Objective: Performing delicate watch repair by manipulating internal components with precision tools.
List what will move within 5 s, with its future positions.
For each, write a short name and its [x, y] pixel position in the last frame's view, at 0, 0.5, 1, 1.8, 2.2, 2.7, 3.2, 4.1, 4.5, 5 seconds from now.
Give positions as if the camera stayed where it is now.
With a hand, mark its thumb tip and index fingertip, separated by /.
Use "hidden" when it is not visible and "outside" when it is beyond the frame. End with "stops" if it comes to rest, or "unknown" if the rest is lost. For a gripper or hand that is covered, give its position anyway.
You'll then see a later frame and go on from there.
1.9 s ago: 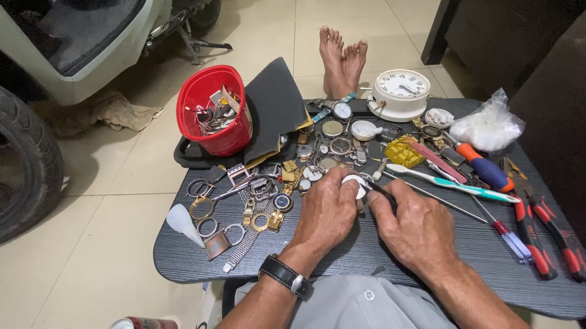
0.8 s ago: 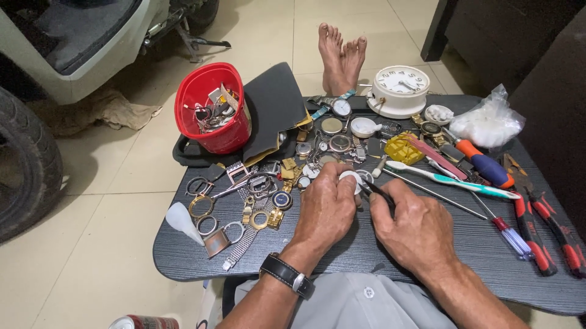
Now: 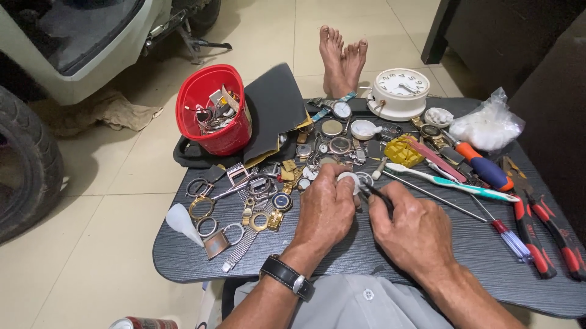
black tweezers: [377, 193] [378, 193] [380, 190] [377, 194] [379, 190] [379, 189] [380, 190] [379, 190] [378, 192] [387, 182]
left hand: [346, 181]/[349, 173] [346, 179]/[350, 172] [348, 181]/[350, 173] [347, 181]/[352, 174] [349, 183]/[355, 176] [350, 182]/[354, 176] [349, 182]/[354, 175] [350, 182]/[354, 175] [349, 182]/[354, 175] [345, 169]/[345, 170]
right hand: [378, 201]/[384, 205] [379, 204]/[383, 206] [380, 199]/[384, 198] [378, 204]/[383, 205] [379, 198]/[385, 199] [380, 197]/[385, 198] [381, 198]/[387, 200] [380, 199]/[383, 203] [378, 201]/[385, 205] [384, 192]/[389, 185]

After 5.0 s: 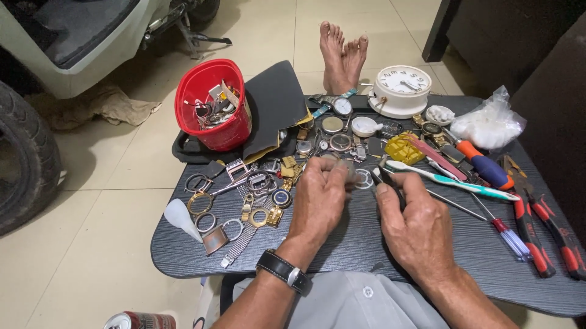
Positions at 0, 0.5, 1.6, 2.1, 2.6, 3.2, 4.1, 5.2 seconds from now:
round silver watch movement: [344, 171] [351, 182] [353, 180] [352, 179] [353, 181] [357, 186] stops
black tweezers: [386, 180] [378, 188] stops
left hand: [344, 167]/[344, 167] [349, 182]/[352, 169] [348, 181]/[354, 169] [349, 180]/[354, 169] [350, 181]/[356, 171] [351, 183]/[359, 180] [354, 186]/[360, 181] [354, 187]/[361, 185]
right hand: [383, 190]/[388, 183] [373, 195]/[379, 203] [376, 196]/[380, 199] [378, 194]/[380, 197] [377, 197]/[379, 200] [376, 192]/[379, 193] stops

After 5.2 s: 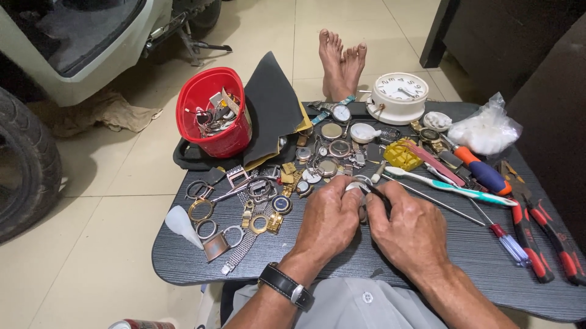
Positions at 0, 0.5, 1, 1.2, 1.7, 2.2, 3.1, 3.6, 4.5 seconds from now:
round silver watch movement: [357, 191] [356, 190] [356, 191] [357, 190] [355, 191] [348, 183] [348, 183] stops
left hand: [353, 193]/[361, 190] [353, 192]/[359, 189] [354, 192]/[361, 188] [353, 193]/[359, 188] [352, 190]/[357, 186] [345, 184]/[352, 179] [350, 187]/[356, 182] [351, 189]/[347, 166] [353, 193]/[347, 173]

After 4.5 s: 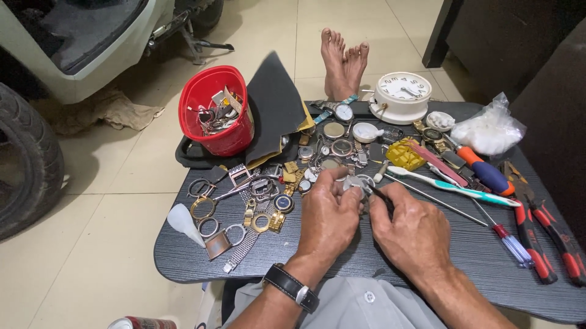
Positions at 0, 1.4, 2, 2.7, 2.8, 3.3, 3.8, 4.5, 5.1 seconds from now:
left hand: [355, 192]/[349, 172] [353, 191]/[354, 174] [356, 192]/[354, 177] [354, 191]/[354, 176] [355, 191]/[356, 178] [359, 194]/[362, 182] [361, 197]/[362, 188] stops

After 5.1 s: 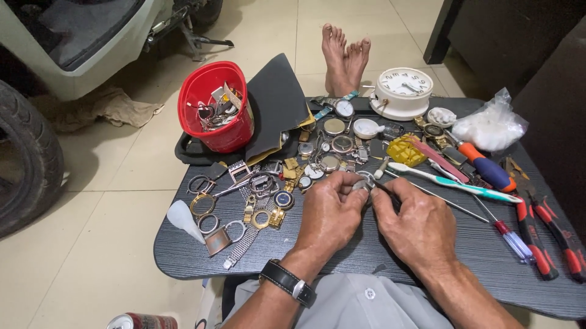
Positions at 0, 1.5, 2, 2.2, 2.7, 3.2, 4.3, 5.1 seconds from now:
left hand: [361, 196]/[364, 186] [359, 188]/[361, 180] [358, 187]/[362, 179] [360, 189]/[362, 181] [359, 190]/[362, 182] [359, 187]/[361, 178] [356, 184]/[357, 171] [349, 180]/[357, 166]

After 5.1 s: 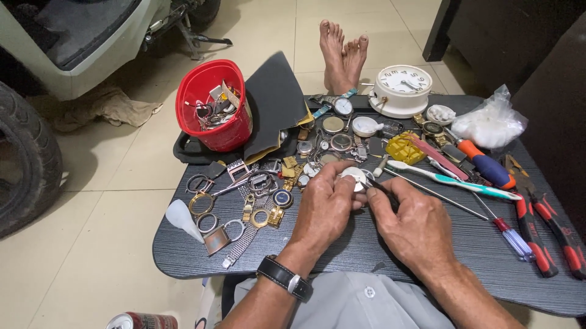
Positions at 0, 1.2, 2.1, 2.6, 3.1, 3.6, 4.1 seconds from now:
left hand: [348, 180]/[356, 165] [352, 180]/[356, 172] [354, 184]/[359, 175] [351, 179]/[353, 170] [352, 183]/[355, 170] [356, 181]/[360, 175] [360, 188]/[359, 173]

